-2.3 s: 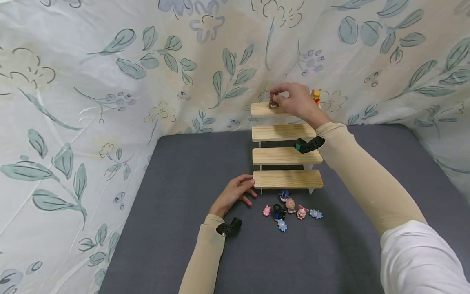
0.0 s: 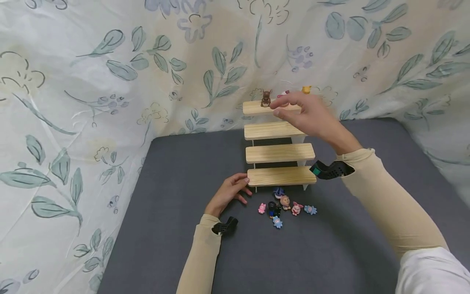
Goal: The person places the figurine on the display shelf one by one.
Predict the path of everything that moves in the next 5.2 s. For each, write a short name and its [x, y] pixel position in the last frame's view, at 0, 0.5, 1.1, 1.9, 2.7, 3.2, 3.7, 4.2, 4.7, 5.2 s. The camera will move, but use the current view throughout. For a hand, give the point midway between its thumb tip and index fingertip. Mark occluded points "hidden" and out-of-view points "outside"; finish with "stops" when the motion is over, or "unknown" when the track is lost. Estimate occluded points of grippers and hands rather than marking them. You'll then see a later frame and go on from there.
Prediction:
black and blue person figurine: [274, 209] [274, 209] [274, 209] [273, 209] [272, 208] [270, 201] [276, 184] [287, 154] [294, 134] [301, 122]
right hand: [275, 109] [276, 157] [274, 189] [272, 208] [272, 207] [270, 200] [278, 179] [290, 150] [297, 128] [307, 113]

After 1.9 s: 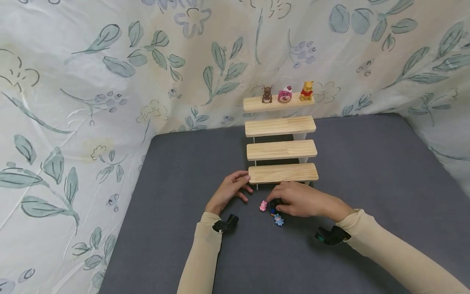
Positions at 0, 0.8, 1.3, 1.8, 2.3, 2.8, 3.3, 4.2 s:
black and blue person figurine: [274, 207] [274, 206] [271, 199] [277, 183] [289, 152] [295, 131] [303, 118] [309, 106]
right hand: [273, 206] [274, 206] [271, 199] [279, 177] [291, 147] [298, 125] [309, 109] [313, 96]

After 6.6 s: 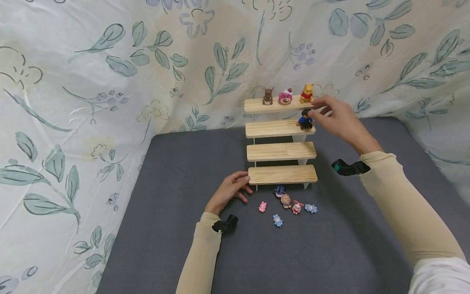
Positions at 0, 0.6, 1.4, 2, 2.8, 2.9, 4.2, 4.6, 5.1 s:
right hand: [312, 107] [310, 114] [292, 161] [287, 184] [284, 191] [284, 191] [280, 196] [277, 197] [275, 199]

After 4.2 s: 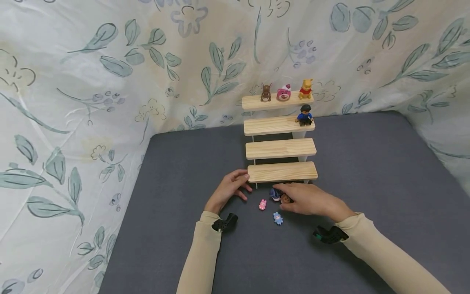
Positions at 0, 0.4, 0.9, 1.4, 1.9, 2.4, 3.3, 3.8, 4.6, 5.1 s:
purple donkey figurine: [275, 194] [273, 197] [272, 199] [273, 198] [272, 198] [271, 194] [279, 142] [282, 123] [283, 116] [283, 113]
right hand: [278, 197] [275, 198] [273, 200] [272, 201] [270, 202] [268, 195] [277, 142] [281, 122] [282, 114] [282, 112]

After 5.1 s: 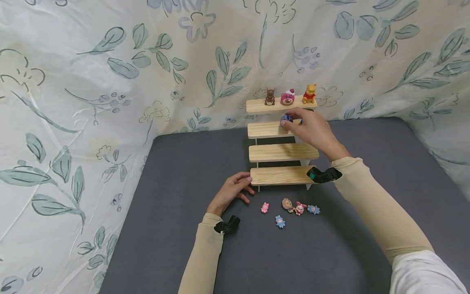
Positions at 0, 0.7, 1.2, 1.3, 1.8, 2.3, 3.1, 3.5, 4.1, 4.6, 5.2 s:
right hand: [285, 118] [283, 121] [283, 123] [284, 121] [290, 118] [289, 138] [293, 177] [287, 193] [286, 202] stops

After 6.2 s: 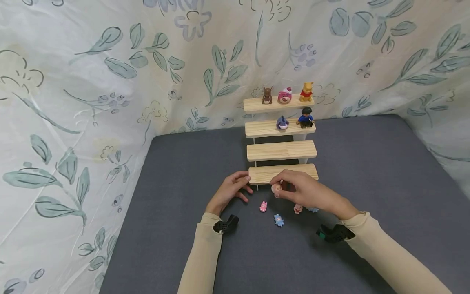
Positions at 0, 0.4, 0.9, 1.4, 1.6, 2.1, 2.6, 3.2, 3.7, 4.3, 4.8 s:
peach round-headed figurine: [277, 189] [274, 170] [272, 152] [268, 133] [269, 127] [269, 119] [267, 118] [266, 118] [266, 120] [264, 123] [263, 125]
right hand: [275, 189] [272, 171] [269, 152] [266, 134] [266, 128] [265, 120] [264, 118] [264, 118] [264, 119] stops

